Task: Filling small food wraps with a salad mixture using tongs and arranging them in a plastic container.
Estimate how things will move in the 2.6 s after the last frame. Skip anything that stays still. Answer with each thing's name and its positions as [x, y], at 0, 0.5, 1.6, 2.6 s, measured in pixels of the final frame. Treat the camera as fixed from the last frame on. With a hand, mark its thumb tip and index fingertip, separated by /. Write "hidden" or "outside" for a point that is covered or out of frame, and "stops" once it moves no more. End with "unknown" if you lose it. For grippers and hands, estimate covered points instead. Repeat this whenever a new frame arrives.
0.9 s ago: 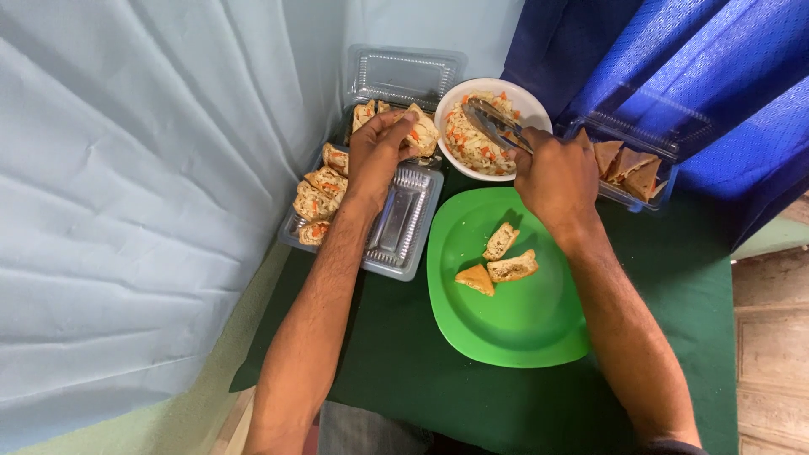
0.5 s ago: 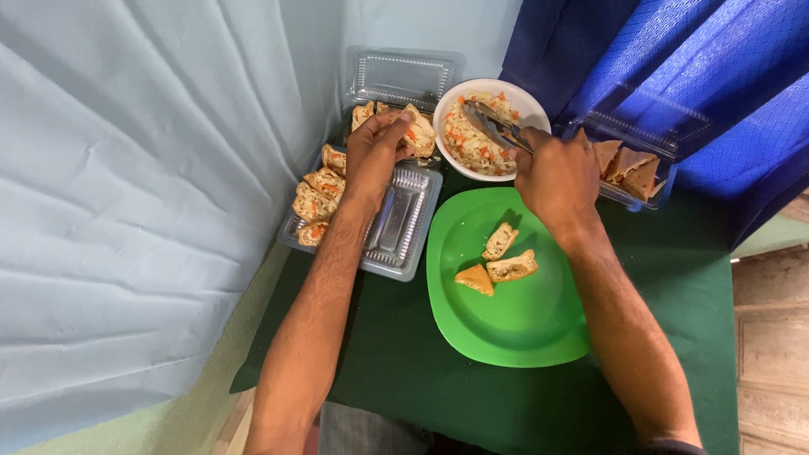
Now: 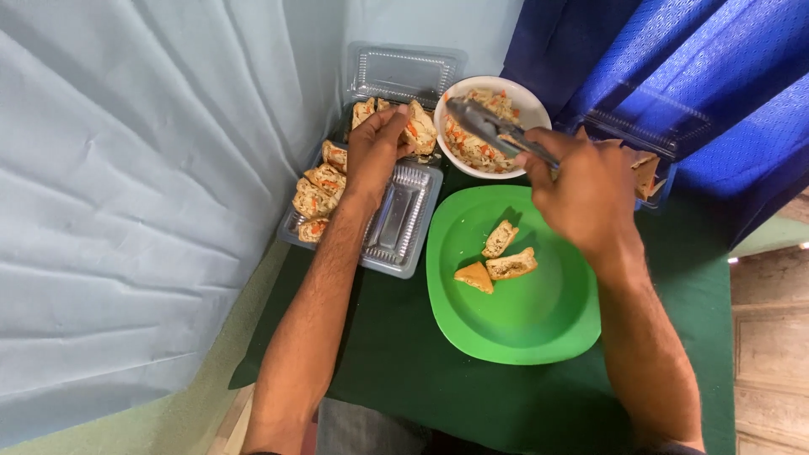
metal tongs: [496, 131] [474, 148] [514, 152] [485, 144]
salad-filled tofu wrap: [418, 129] [420, 130] [401, 128] [423, 128]
left hand: [405, 106]/[411, 113] [416, 111]/[416, 116] [416, 119]/[399, 112] [411, 107]/[419, 118]
right hand: [527, 156]/[524, 135] [497, 175]/[502, 153] [539, 172]/[541, 157] [512, 169]/[514, 142]

